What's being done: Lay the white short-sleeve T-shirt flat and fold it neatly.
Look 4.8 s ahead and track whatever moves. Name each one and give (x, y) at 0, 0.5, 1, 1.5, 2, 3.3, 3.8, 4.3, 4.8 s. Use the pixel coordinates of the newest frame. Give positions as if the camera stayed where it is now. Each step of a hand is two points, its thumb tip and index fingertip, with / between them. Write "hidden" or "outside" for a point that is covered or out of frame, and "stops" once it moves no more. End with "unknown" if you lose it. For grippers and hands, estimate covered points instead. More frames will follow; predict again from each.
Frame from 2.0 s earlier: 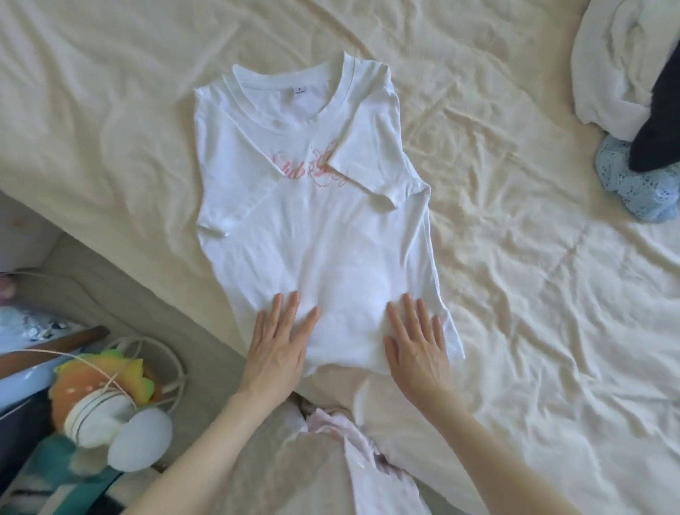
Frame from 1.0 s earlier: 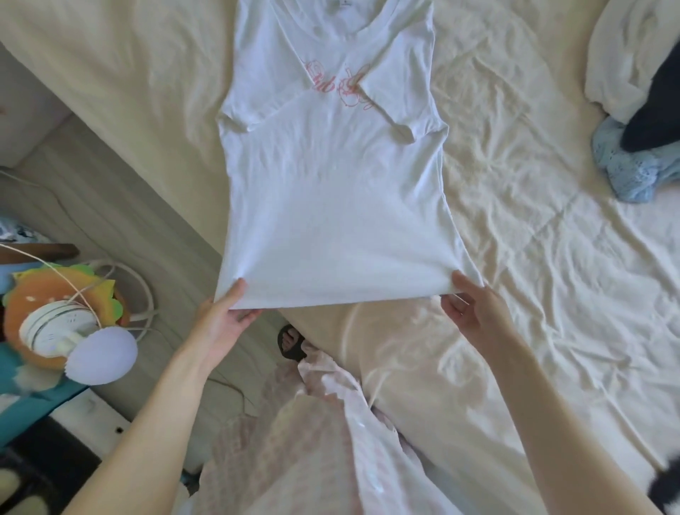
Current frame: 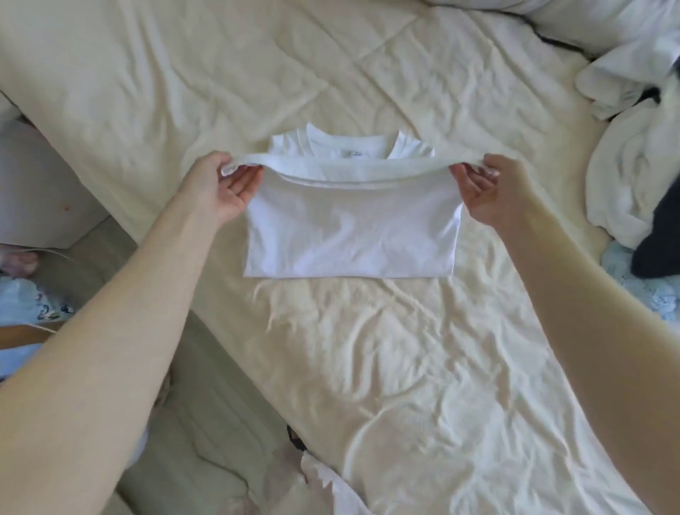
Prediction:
white short-sleeve T-shirt: (351, 212) (351, 202) (352, 249) (402, 256) (414, 267) (404, 281) (399, 284) (401, 287) (386, 451)
left hand: (231, 157)/(239, 159) (256, 249)/(252, 252) (243, 298)/(245, 298) (411, 289)/(403, 286) (357, 349)/(371, 326) (370, 264)/(362, 268) (354, 264)/(344, 280) (359, 261)/(359, 271) (332, 411)/(329, 410)
right hand: (478, 155)/(474, 161) (440, 260)/(446, 270) (453, 306)/(456, 302) (480, 293)/(451, 294) (457, 310)/(458, 306) (456, 266)/(462, 250) (439, 278)/(455, 258) (441, 283)/(440, 288) (443, 474)/(436, 458)

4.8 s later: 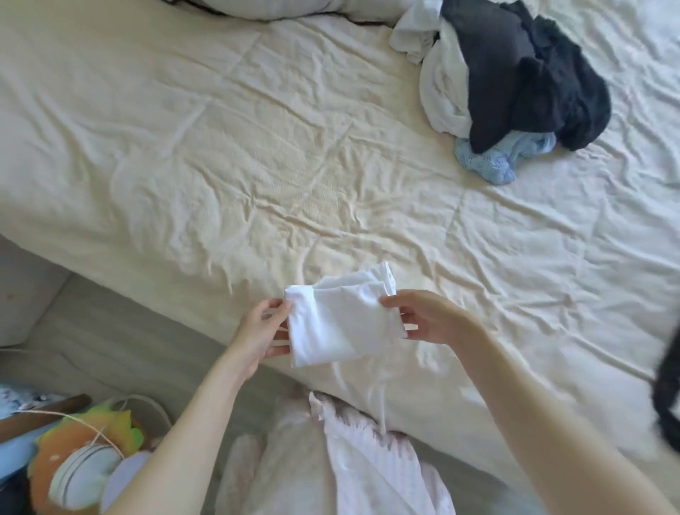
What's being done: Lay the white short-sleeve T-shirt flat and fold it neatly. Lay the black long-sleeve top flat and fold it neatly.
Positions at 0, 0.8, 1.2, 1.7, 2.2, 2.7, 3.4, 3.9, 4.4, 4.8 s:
white short-sleeve T-shirt: (342, 319) outside outside outside outside stops
black long-sleeve top: (563, 87) (563, 87) (563, 87) (563, 87) (563, 87) (563, 87) (566, 88) (599, 140) outside outside
left hand: (290, 303)/(290, 308) (634, 468)/(617, 470) outside outside outside (508, 263)/(505, 231) (453, 226)/(448, 193) (568, 208)/(556, 201) outside outside
right hand: (379, 306)/(376, 305) outside outside outside outside (601, 242)/(601, 215) (539, 124)/(538, 134) (612, 210)/(608, 209) outside outside

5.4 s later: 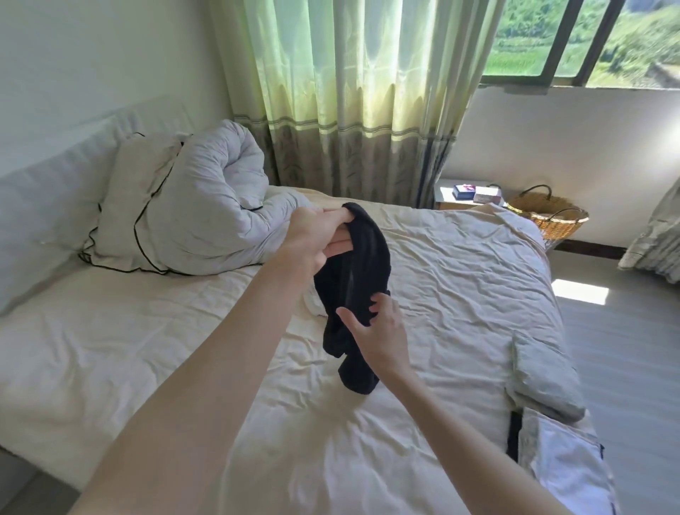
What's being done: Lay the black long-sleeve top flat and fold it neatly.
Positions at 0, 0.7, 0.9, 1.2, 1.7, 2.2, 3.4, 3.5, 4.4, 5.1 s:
black long-sleeve top: (356, 287) (387, 301) (405, 306) (391, 311) (359, 297) (332, 306) (283, 434) (250, 452) (7, 478) (163, 364)
left hand: (353, 215)/(354, 216) (382, 235)/(382, 215) (359, 212)/(363, 212) (390, 215)/(380, 203) (321, 178)/(332, 179) (241, 191)/(244, 186) (94, 396)/(98, 408) (40, 392)/(40, 409) outside (111, 306)/(98, 311)
right hand: (341, 307)/(368, 298) (378, 211)/(373, 220) (400, 188)/(391, 192) (384, 178)/(382, 182) (399, 205)/(395, 209) (426, 199)/(419, 197) (365, 287)/(365, 292) (351, 277)/(351, 283) (163, 229)/(196, 237) (200, 282)/(212, 287)

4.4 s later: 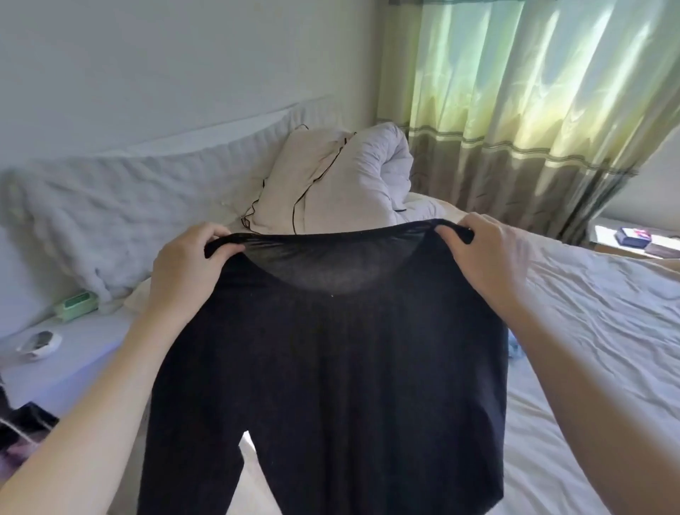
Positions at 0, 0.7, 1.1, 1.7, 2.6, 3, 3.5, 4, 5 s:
black long-sleeve top: (345, 409) (315, 333) (318, 359) (319, 371) (318, 381) (312, 388) (315, 392) (322, 376) (329, 357)
left hand: (241, 239)/(231, 236) (277, 270)/(267, 271) (279, 316)/(277, 310) (278, 398)/(275, 408) (260, 456)/(258, 463) (234, 452)/(230, 453) (223, 507)/(225, 504) (320, 429)/(321, 416) (382, 383)/(371, 382)
right hand: (440, 220)/(459, 233) (348, 268)/(356, 275) (349, 310)/(352, 305) (372, 396)/(374, 405) (377, 443)/(379, 454) (391, 454)/(393, 469) (394, 484)/(397, 498) (406, 420)/(421, 420) (408, 349)/(408, 356)

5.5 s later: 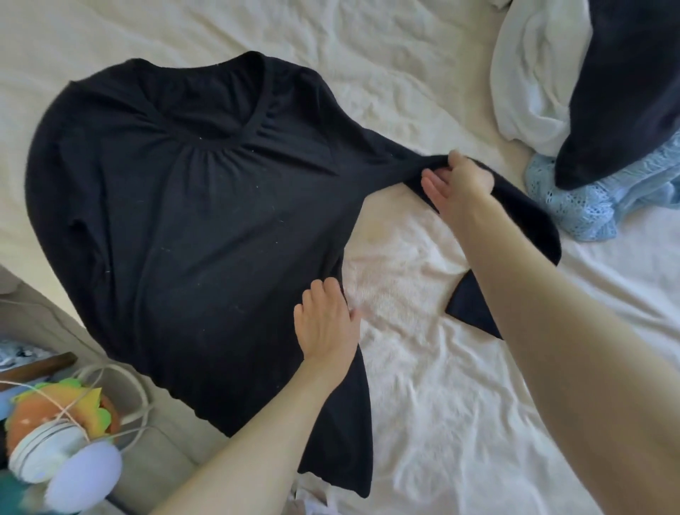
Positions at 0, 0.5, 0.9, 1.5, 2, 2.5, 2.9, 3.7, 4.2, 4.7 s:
black long-sleeve top: (218, 255) (228, 259) (221, 269) (230, 264) (192, 260) (166, 255) (170, 260) (151, 269) (232, 266) (191, 283)
left hand: (354, 302)/(337, 296) (365, 323)/(371, 317) (234, 332)/(248, 320) (38, 222)/(49, 226) outside (0, 110)/outside outside (124, 300)/(138, 269) (95, 296)/(98, 278) (208, 370)/(228, 345)
right hand: (446, 154)/(441, 162) (382, 191)/(382, 188) (284, 277)/(294, 240) (98, 261)/(108, 220) (68, 246)/(77, 209) (57, 248)/(57, 216) (59, 251)/(60, 217) (190, 284)/(198, 278) (251, 336)/(258, 294) (285, 332)/(275, 345)

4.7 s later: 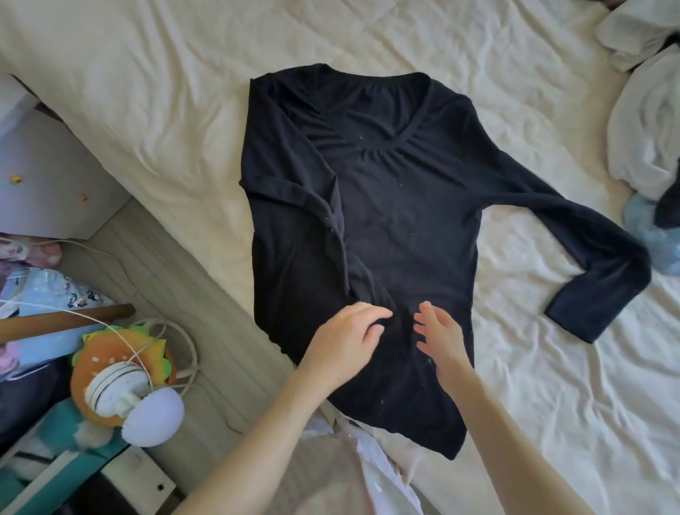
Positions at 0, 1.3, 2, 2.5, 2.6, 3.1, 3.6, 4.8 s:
black long-sleeve top: (367, 250) (365, 242) (366, 242) (364, 240) (364, 240) (359, 242) (346, 229) (343, 221)
left hand: (378, 321)/(388, 305) (365, 316)/(368, 313) (351, 325)/(361, 319) (360, 326)/(364, 326) (362, 327)/(366, 328) (260, 249)/(256, 236) (243, 223)/(243, 231) (252, 221)/(249, 221)
right hand: (422, 304)/(409, 314) (425, 337)/(441, 316) (480, 337)/(473, 343) (448, 342)/(459, 359) (457, 347)/(455, 360) (395, 244)/(402, 237) (280, 121)/(301, 112) (321, 151)/(329, 147)

